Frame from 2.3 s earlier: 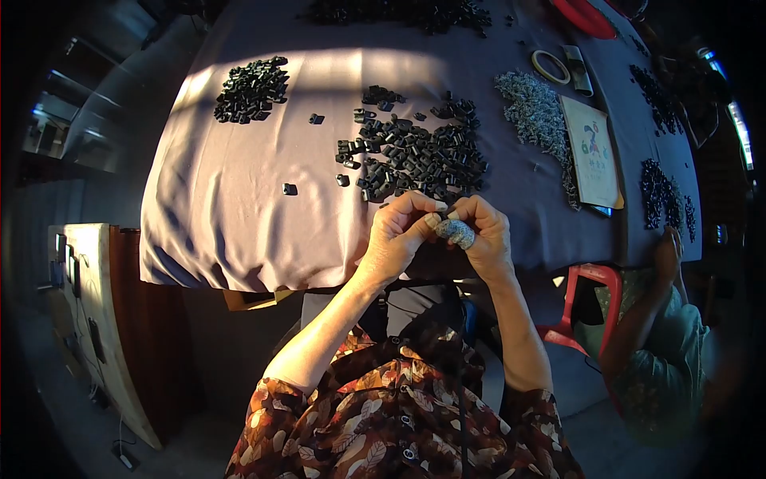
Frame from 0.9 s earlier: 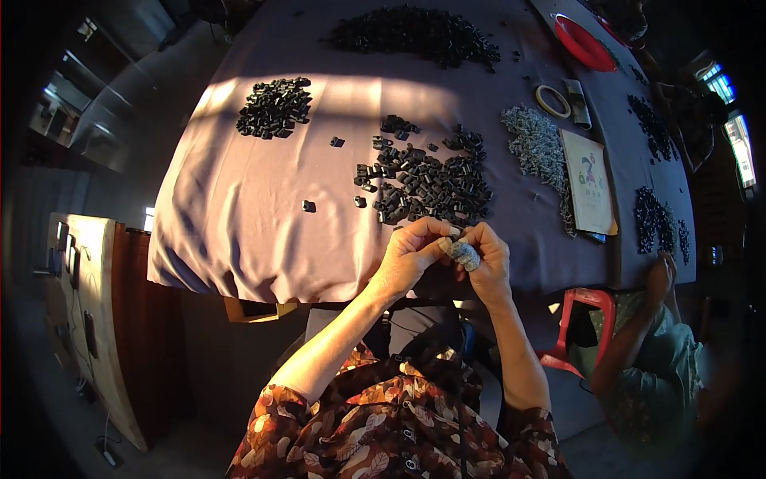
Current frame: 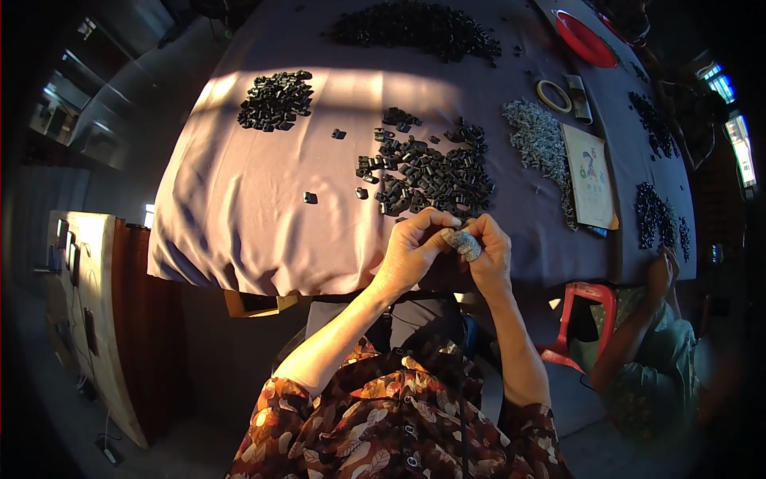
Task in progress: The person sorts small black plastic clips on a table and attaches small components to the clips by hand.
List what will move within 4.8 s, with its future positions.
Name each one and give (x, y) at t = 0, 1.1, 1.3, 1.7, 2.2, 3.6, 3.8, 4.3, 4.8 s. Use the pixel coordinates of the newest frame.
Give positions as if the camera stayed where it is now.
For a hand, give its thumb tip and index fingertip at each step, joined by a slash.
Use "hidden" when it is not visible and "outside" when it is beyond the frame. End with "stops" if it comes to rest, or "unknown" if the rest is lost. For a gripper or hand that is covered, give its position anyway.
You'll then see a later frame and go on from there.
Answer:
left hand: (453, 233)/(455, 224) (444, 227)/(450, 218) (446, 229)/(451, 220) (448, 231)/(451, 222) (449, 229)/(451, 222) (448, 230)/(449, 224) (448, 230)/(448, 222) (450, 230)/(442, 213) (449, 231)/(442, 213)
right hand: (452, 234)/(468, 241) (456, 234)/(457, 234) (455, 235)/(458, 238) (455, 235)/(460, 239) (454, 234)/(460, 237) (453, 235)/(462, 238) (454, 235)/(461, 233) (449, 240)/(447, 223) (450, 235)/(447, 225)

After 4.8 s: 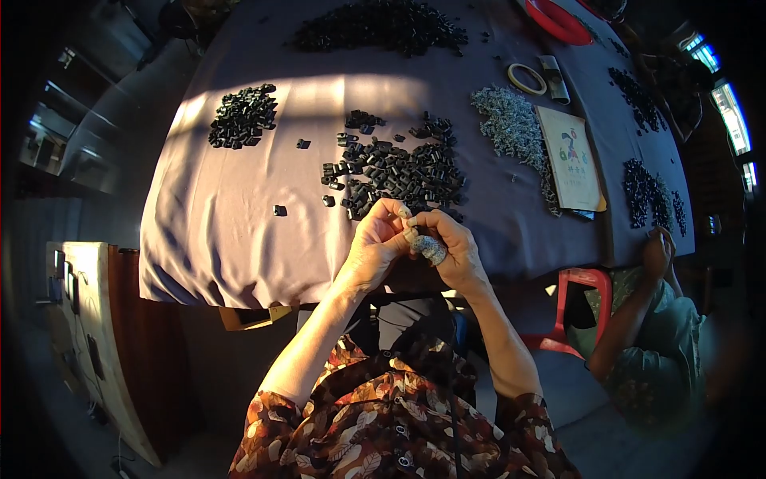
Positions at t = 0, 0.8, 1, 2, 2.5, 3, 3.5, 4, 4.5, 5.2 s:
small black plastic clip: (409, 225) (419, 226) (421, 227) (422, 232) (422, 236) (422, 226) stops
left hand: (414, 232)/(407, 214) (412, 230)/(416, 219) (415, 233)/(419, 224) (418, 239)/(417, 230) (419, 241)/(420, 235) (417, 232)/(420, 225) (413, 229)/(416, 219) stops
right hand: (416, 236)/(412, 225) (419, 233)/(428, 234) (422, 236)/(433, 238) (421, 238)/(434, 243) (419, 239)/(437, 243) (423, 235)/(434, 238) (421, 237)/(425, 232) (432, 236)/(427, 233) unknown

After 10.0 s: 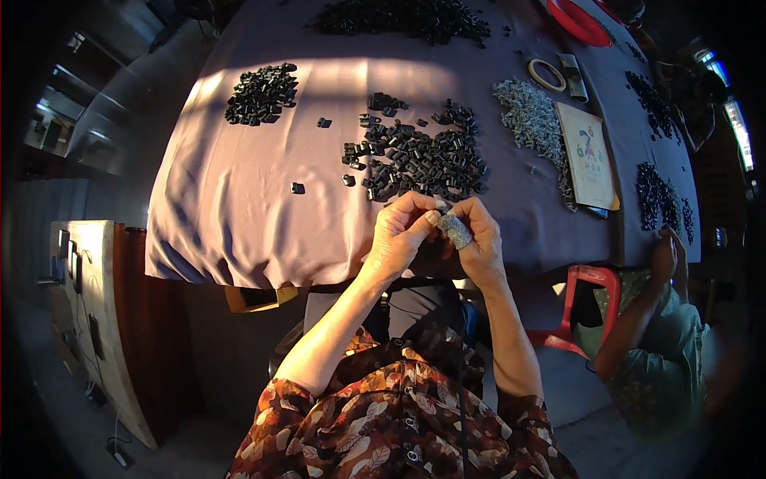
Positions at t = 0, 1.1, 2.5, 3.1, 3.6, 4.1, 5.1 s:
small black plastic clip: (440, 213) (445, 219) (440, 213) (426, 205) (427, 205) (430, 206) (425, 199)
left hand: (438, 215)/(441, 208) (440, 221)/(447, 215) (435, 215)/(435, 209) (429, 210)/(418, 196) (429, 211)/(424, 196) (428, 211)/(423, 198) (426, 205)/(428, 191)
right hand: (443, 219)/(452, 221) (445, 227)/(454, 228) (436, 223)/(449, 224) (433, 221)/(429, 204) (435, 221)/(431, 207) (432, 219)/(430, 206) (429, 221)/(426, 194)

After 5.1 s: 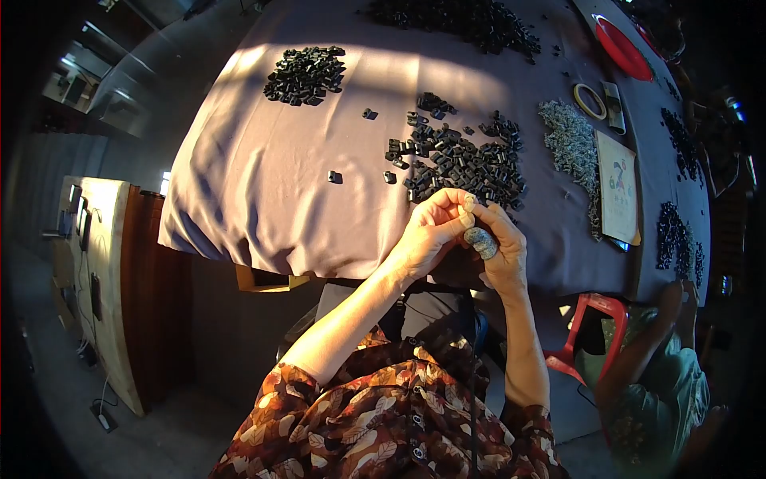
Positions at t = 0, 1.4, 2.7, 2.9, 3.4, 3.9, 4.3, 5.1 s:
small black plastic clip: (468, 210) (479, 223) (478, 221) (480, 220) (479, 222) (470, 216) stops
left hand: (469, 216)/(472, 202) (473, 225)/(475, 217) (475, 223)/(478, 216) (475, 226)/(477, 218) (473, 226)/(473, 220) (471, 223)/(468, 206) (473, 222)/(472, 207) (470, 211)/(478, 209)
right hand: (468, 232)/(469, 205) (478, 229)/(488, 230) (474, 226)/(487, 232) (476, 226)/(488, 233) (474, 230)/(485, 232) (469, 229)/(469, 219) stops

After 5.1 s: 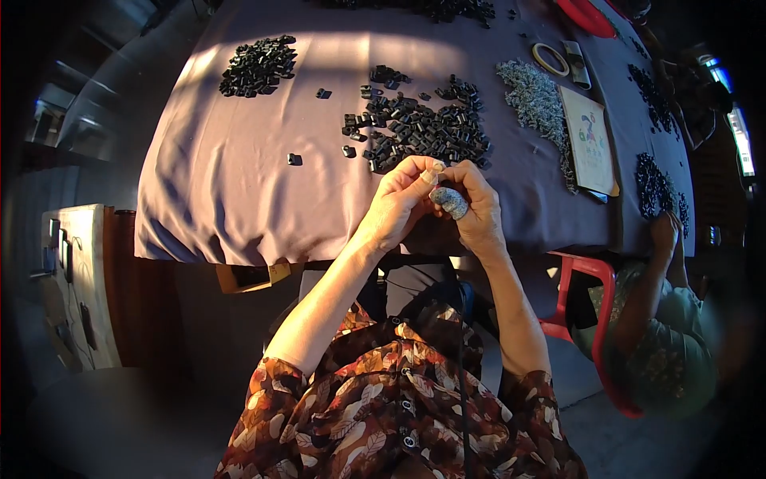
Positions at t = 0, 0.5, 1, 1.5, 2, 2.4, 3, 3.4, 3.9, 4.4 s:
small black plastic clip: (437, 177) (444, 176) (438, 181) (433, 186) (353, 202) (265, 271) hidden hidden hidden hidden
left hand: (432, 171)/(440, 168) (436, 180)/(441, 169) (434, 178)/(435, 175) (423, 186)/(421, 178) (351, 212)/(340, 195) (257, 272)/(259, 266) (243, 278)/(246, 270) (282, 178)/(278, 167) (336, 149)/(334, 140) (365, 93)/(362, 82)
right hand: (435, 191)/(438, 182) (457, 203)/(464, 173) (538, 151)/(540, 143) (512, 171)/(508, 157) (501, 167)/(503, 159) (503, 168)/(503, 157) (503, 169)/(504, 158) (500, 172)/(503, 162) (500, 173)/(502, 164) (505, 178)/(503, 164)

